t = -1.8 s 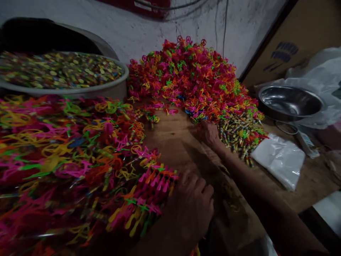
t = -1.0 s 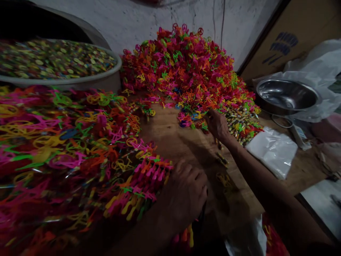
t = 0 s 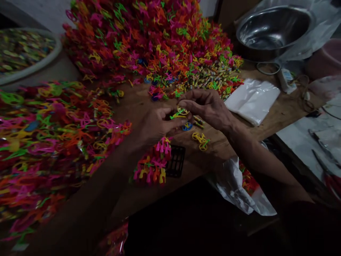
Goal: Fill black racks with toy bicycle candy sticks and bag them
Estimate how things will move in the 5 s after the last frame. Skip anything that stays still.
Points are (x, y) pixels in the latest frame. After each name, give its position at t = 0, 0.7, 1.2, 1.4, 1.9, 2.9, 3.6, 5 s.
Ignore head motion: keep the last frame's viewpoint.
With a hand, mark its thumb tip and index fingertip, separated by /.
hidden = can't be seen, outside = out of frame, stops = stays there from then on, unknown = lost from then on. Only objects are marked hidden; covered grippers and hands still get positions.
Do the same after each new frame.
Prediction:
yellow toy bicycle with a blue wheel: (182, 118) (160, 117) (152, 128) (156, 126) (163, 130) (171, 128) (173, 138) (181, 144)
patterned candy stick: (198, 124) (198, 118) (171, 125) (171, 125) (179, 133) (182, 129) hidden hidden
right hand: (178, 102)/(177, 106) (191, 120)/(193, 121) (169, 130)/(167, 127) (168, 131)/(166, 130) (175, 136)/(166, 133) (184, 136)/(182, 132) (180, 138)/(175, 134) (191, 147)/(187, 145)

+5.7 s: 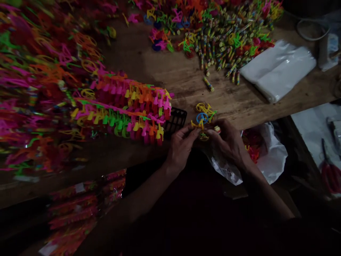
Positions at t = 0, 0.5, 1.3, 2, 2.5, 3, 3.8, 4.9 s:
yellow toy bicycle with a blue wheel: (202, 126) (202, 125) (208, 133) (209, 135) (220, 124) (221, 122) (179, 131) hidden
patterned candy stick: (213, 129) (206, 129) (208, 134) (208, 135) (216, 130) (216, 130) hidden hidden
left hand: (203, 128)/(202, 127) (206, 127)/(205, 129) (206, 134)/(207, 138) (213, 133)/(207, 139) (218, 130)/(212, 129) (216, 130)/(212, 128) (157, 106)/(162, 87) (174, 125)/(184, 115)
right hand: (207, 130)/(208, 126) (211, 130)/(207, 128) (214, 140)/(207, 136) (215, 140)/(206, 138) (214, 136)/(211, 136) (213, 136)/(211, 134) (178, 136)/(175, 134) (172, 137)/(169, 140)

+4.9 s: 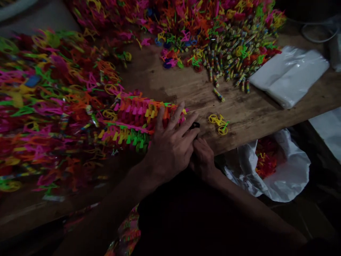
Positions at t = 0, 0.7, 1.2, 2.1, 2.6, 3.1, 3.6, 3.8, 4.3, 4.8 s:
yellow toy bicycle with yellow wheels: (218, 124) (218, 124) (218, 124) (218, 124) (218, 124) (218, 124) (218, 124) (218, 124) (227, 114) (236, 105)
patterned candy stick: (218, 95) (218, 95) (216, 102) (209, 123) stops
patterned candy stick: hidden hidden hidden hidden (216, 110) (210, 127) (199, 139) (197, 139) (237, 119) (250, 121)
left hand: (192, 142)/(200, 130) (194, 139)/(198, 119) (188, 116)/(192, 100) (189, 123)/(190, 104) (183, 123)/(188, 106) (182, 119)/(186, 104) (183, 121)/(186, 104) (185, 122)/(186, 104) (222, 123)/(227, 113) (231, 111)/(230, 112)
right hand: (188, 151)/(185, 155) (219, 97)/(219, 99) unknown

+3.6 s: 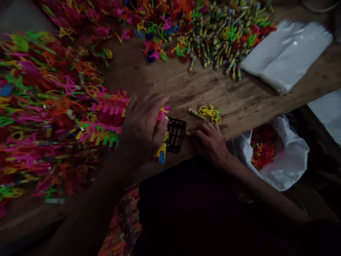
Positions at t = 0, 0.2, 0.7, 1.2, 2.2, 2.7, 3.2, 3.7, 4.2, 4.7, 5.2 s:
yellow toy bicycle with yellow wheels: (210, 114) (210, 114) (219, 104) (227, 94) (214, 121) (223, 125) (224, 131) (225, 131) (229, 133) (216, 132) (190, 129)
patterned candy stick: (190, 134) (188, 134) (227, 110) (240, 111) (228, 115) (231, 124) (229, 132) (227, 133) (230, 134) (216, 136) hidden
left hand: (165, 118)/(168, 99) (167, 118)/(167, 99) (210, 116)/(216, 104) (220, 101)/(220, 103) (225, 122)/(222, 124) (230, 126)/(226, 129) (231, 131)/(226, 135) (231, 132)/(224, 134) (233, 135)/(225, 138) (187, 116)/(187, 120) (160, 115)/(168, 102)
right hand: (192, 136)/(190, 137) (191, 138)/(188, 137) (231, 114)/(227, 109) (244, 112)/(239, 108) (232, 118)/(227, 111) (229, 125)/(225, 123) (232, 131)/(227, 131) (231, 133)/(229, 135) (235, 137)/(228, 136) (217, 144)/(214, 136) (186, 133)/(184, 129)

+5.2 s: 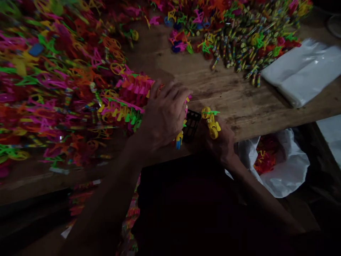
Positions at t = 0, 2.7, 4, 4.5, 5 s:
yellow toy bicycle with yellow wheels: (211, 122) hidden (189, 109) stops
pink toy bicycle with a yellow wheel: hidden hidden (205, 79) (223, 114) (223, 114)
left hand: (184, 104)/(193, 93) (30, 171)/(35, 152) unknown
right hand: (204, 127)/(201, 122) (97, 193)/(99, 188) (216, 89)/(213, 86) (218, 126)/(216, 120) (220, 125)/(218, 124)

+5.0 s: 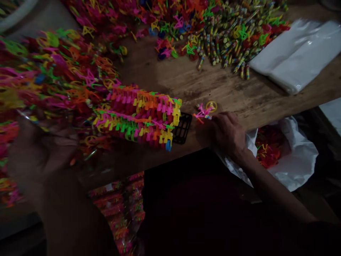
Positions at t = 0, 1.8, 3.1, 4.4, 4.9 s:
pink toy bicycle with a yellow wheel: (205, 112) (177, 138) (170, 143) (170, 143) hidden
right hand: (211, 123)/(210, 122) (180, 140)/(176, 141) (171, 132)/(174, 131) (185, 117)/(179, 116) unknown

